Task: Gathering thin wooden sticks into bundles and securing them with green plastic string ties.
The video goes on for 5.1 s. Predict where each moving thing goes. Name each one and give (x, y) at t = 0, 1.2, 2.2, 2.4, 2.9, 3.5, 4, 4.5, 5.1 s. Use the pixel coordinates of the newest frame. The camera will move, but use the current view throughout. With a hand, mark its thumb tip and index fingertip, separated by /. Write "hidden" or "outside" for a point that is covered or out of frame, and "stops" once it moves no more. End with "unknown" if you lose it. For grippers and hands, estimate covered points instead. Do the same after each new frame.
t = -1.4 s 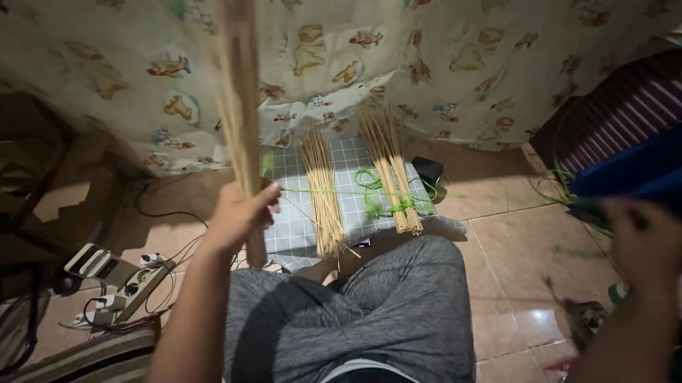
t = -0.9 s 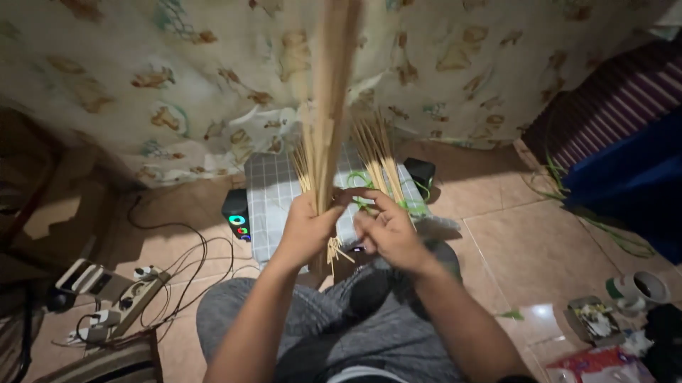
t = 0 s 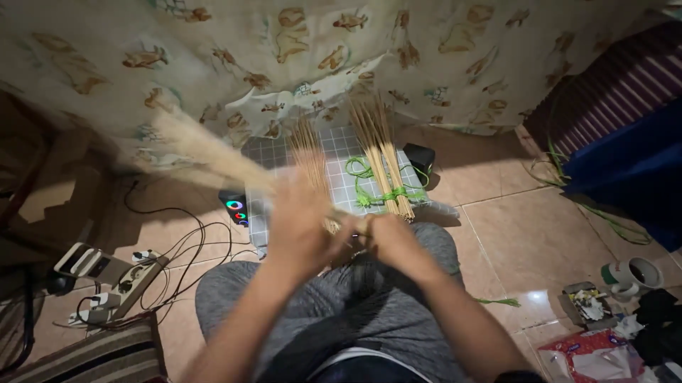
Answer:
bundle of thin wooden sticks: (256, 179) (306, 287) (189, 235) (204, 243) (197, 255) (191, 277) (199, 264) (190, 260) (186, 260)
green plastic string: (453, 285) (346, 228) (349, 245) (396, 210) (367, 216) (365, 262) (359, 208) (333, 194) (335, 211)
left hand: (352, 213)/(332, 213) (362, 282)/(349, 234) (320, 209)/(314, 216) (333, 217)/(328, 223) (319, 221)/(319, 224) (321, 260)/(320, 268) (326, 234)/(324, 236) (297, 208)/(296, 211) (304, 214)/(303, 221)
right hand: (362, 247)/(370, 240) (360, 238)/(358, 221) (376, 267)/(367, 260) (358, 208)/(351, 213) (366, 256)/(360, 243) (362, 246)/(366, 252) (358, 238)/(346, 242) (365, 268)/(362, 270) (335, 240)/(330, 238)

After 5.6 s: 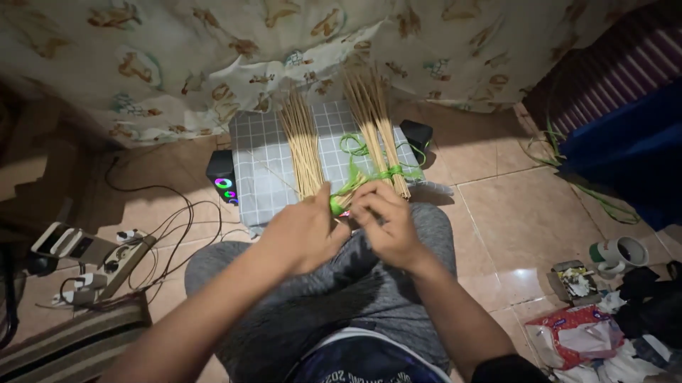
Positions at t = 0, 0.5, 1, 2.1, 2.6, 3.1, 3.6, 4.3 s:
bundle of thin wooden sticks: (272, 271) (324, 266) (323, 278) (329, 267) (320, 269) (321, 261) (313, 271) (313, 267)
green plastic string: (341, 198) (342, 189) (338, 211) (365, 172) (352, 179) (345, 184) (335, 196) (334, 190)
left hand: (340, 222)/(321, 195) (342, 176)/(349, 184) (351, 198)/(348, 199) (359, 186)/(359, 179) (340, 191)/(344, 188) (341, 185)/(344, 194) (289, 164)/(296, 165) (298, 169)/(296, 173)
right hand: (352, 207)/(352, 219) (361, 183)/(355, 193) (337, 198)/(335, 182) (364, 165)/(360, 166) (358, 186)/(380, 130) (347, 192)/(346, 185) (370, 190)/(374, 207) (363, 189)/(369, 203)

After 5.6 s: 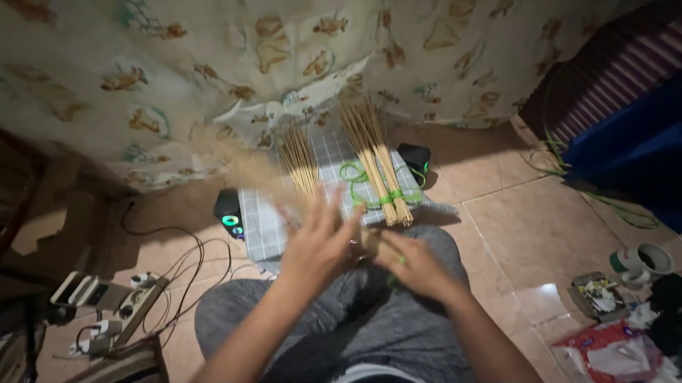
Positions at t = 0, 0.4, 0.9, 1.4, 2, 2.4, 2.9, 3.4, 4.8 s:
bundle of thin wooden sticks: (288, 194) (385, 147) (378, 159) stops
bundle of thin wooden sticks: (304, 176) (304, 176) (304, 176) (304, 176) (304, 176) (295, 172) (298, 167) (286, 162) (297, 145)
green plastic string: (373, 243) (400, 197) (392, 201) stops
left hand: (347, 230)/(353, 209) (284, 243)/(281, 235) (309, 287)/(299, 266) (308, 283)/(299, 270) (300, 256)/(296, 253) (310, 217)/(299, 217) (314, 230)/(319, 223) (231, 231)/(227, 237) (244, 244)/(233, 251)
right hand: (383, 258)/(383, 232) (394, 192)/(401, 169) (395, 188)/(399, 178) (402, 189)/(399, 180) (331, 235)/(345, 215) (321, 250)/(324, 224) (318, 238)/(340, 213) (322, 242)/(342, 215) (331, 243)/(347, 215)

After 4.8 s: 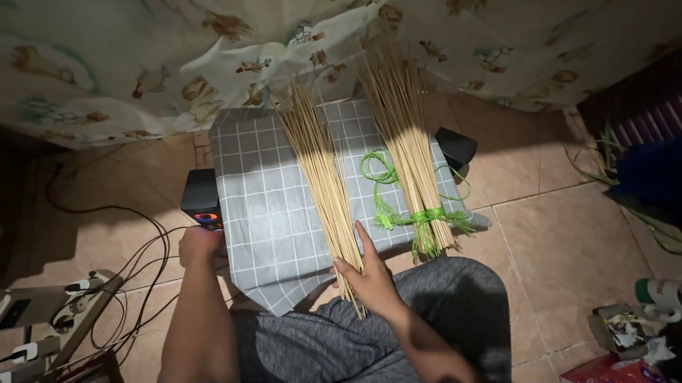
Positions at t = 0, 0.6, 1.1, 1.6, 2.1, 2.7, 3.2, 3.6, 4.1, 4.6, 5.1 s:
bundle of thin wooden sticks: (325, 191) (326, 191) (328, 188) (327, 190) (328, 192) (325, 197) (322, 211) (311, 219) (296, 204) (314, 135) (354, 126)
left hand: (222, 234)/(208, 240) (218, 236)/(212, 239) (219, 234)/(208, 238) (220, 234)/(210, 237) (222, 234)/(211, 236) (222, 233)/(212, 233) (212, 233)/(204, 232) (258, 238)/(247, 224) (331, 211)/(333, 211) (386, 202)/(383, 203) (369, 215)/(364, 208)
right hand: (340, 264)/(359, 223) (345, 259)/(365, 222) (341, 261)/(360, 220) (341, 261)/(361, 220) (340, 262)/(360, 221) (334, 267)/(352, 225) (330, 271)/(354, 226) (326, 277)/(333, 237) (335, 290)/(335, 244) (341, 211)/(349, 194) (333, 209)/(345, 192)

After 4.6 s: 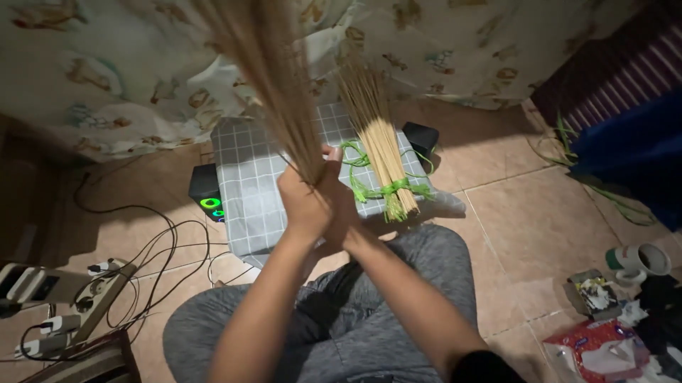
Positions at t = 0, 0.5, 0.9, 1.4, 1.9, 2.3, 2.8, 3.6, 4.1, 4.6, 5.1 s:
bundle of thin wooden sticks: (288, 117) (324, 116) (350, 112) (377, 124) (379, 123) (378, 125) (375, 126) (216, 142) (235, 133) (240, 130) (227, 133)
left hand: (339, 156)/(337, 157) (338, 184)/(335, 180) (335, 190)/(320, 162) (211, 241)/(201, 250) (223, 228)/(217, 233) (220, 228)/(215, 233) (214, 232)/(210, 236) (292, 176)/(298, 176) (286, 170)/(284, 170) stops
right hand: (312, 175)/(322, 169) (311, 184)/(322, 172) (316, 187)/(321, 178) (328, 188)/(328, 185) (330, 190)/(329, 188) (329, 190)/(328, 188) (330, 188)/(328, 187) (323, 223)/(316, 194) (390, 189)/(387, 184) (395, 200)/(395, 187) (354, 164)/(351, 161)

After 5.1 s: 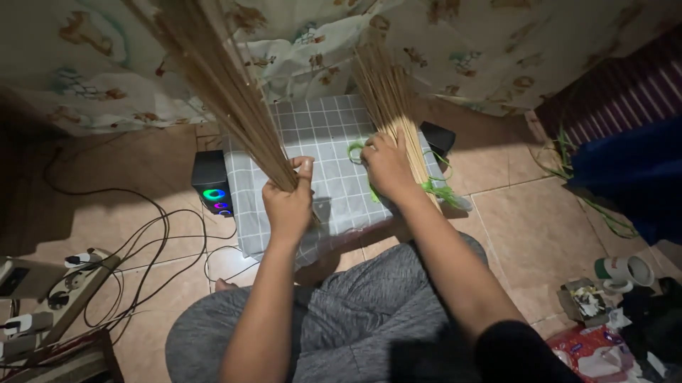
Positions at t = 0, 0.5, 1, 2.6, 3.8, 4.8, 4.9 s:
bundle of thin wooden sticks: (245, 119) (274, 133) (176, 129) (112, 113) (272, 159) (258, 203) (256, 197)
green plastic string: (359, 155) (369, 178) (349, 169) (413, 249) (501, 289) (499, 275) (495, 274)
left hand: (309, 165)/(309, 165) (320, 178)/(317, 200) (266, 174)/(272, 191) (172, 206)/(168, 203) (356, 209)/(359, 225) (360, 243)/(328, 238) (361, 254)/(281, 246)
right hand: (368, 162)/(365, 159) (396, 172)/(387, 165) (378, 191)/(375, 188) (565, 246)/(568, 237) (349, 295)/(353, 275) (360, 292)/(366, 296) (362, 289)/(365, 287)

